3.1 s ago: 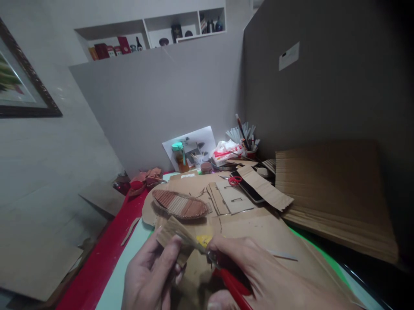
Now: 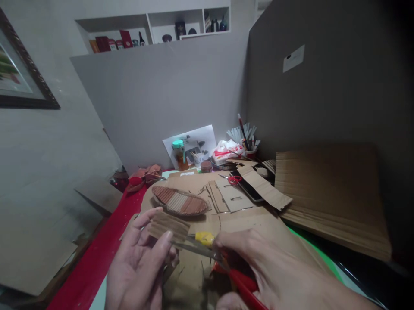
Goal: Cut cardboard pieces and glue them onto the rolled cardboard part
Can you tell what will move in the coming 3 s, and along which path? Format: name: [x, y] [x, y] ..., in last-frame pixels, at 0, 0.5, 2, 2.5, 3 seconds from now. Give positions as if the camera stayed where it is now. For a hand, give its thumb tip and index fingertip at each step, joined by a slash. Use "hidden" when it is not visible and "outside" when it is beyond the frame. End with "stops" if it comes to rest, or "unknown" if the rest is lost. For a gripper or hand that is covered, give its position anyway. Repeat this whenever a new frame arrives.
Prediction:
red-handled scissors: [226, 265] [231, 265] [226, 265] [230, 272] [232, 274]
corrugated cardboard piece: [169, 229] [182, 233] hidden [196, 251] [197, 258]
left hand: [181, 229]/[160, 211] [194, 236]/[169, 218] unknown
right hand: [217, 308]/[228, 277] [215, 292]/[237, 287] [213, 295]/[247, 287] [216, 276]/[220, 283] [220, 280]/[229, 300]

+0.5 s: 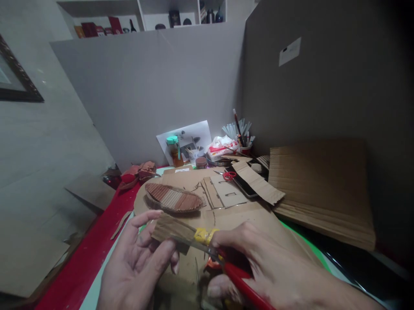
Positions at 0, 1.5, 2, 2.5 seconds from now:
red-handled scissors: [223, 262] [219, 261] [223, 268] [224, 271]
corrugated cardboard piece: [173, 232] hidden [188, 250] [188, 257]
right hand: [207, 290]/[229, 283] [205, 293]/[240, 283] [208, 273]/[213, 279] [212, 278]/[221, 296]

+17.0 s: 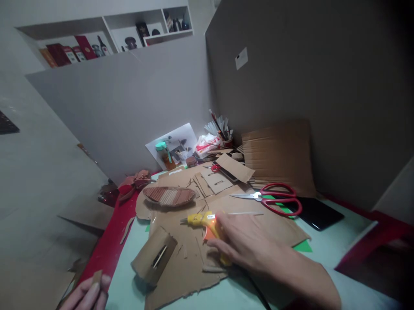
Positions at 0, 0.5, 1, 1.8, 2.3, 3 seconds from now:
tiny cardboard tab: hidden [104, 246] [124, 243] [154, 239] [156, 242] [161, 243]
yellow hot glue gun: [210, 224] [210, 228] [218, 227] [219, 226] [218, 224] [208, 222]
rolled cardboard part: [154, 256] [154, 256] [154, 256] [160, 258] [166, 260] [167, 262]
right hand: [212, 239]/[222, 236] [223, 240]/[223, 237] [226, 235]/[231, 229] [226, 236]/[232, 230] [226, 236]/[232, 229] [215, 242]/[219, 230]

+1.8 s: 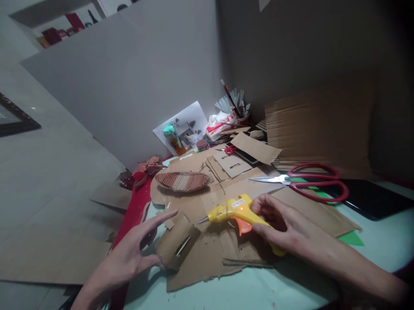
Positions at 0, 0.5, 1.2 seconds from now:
tiny cardboard tab: [169, 224] [172, 227] [177, 228]
yellow hot glue gun: [239, 212] [239, 211] [227, 209]
rolled cardboard part: [177, 242] [183, 244] [185, 246]
left hand: [164, 254]/[173, 211] [173, 261]/[177, 215] [181, 271]/[176, 213]
right hand: [249, 223]/[256, 217] [249, 224]/[256, 216] [236, 230]/[241, 217]

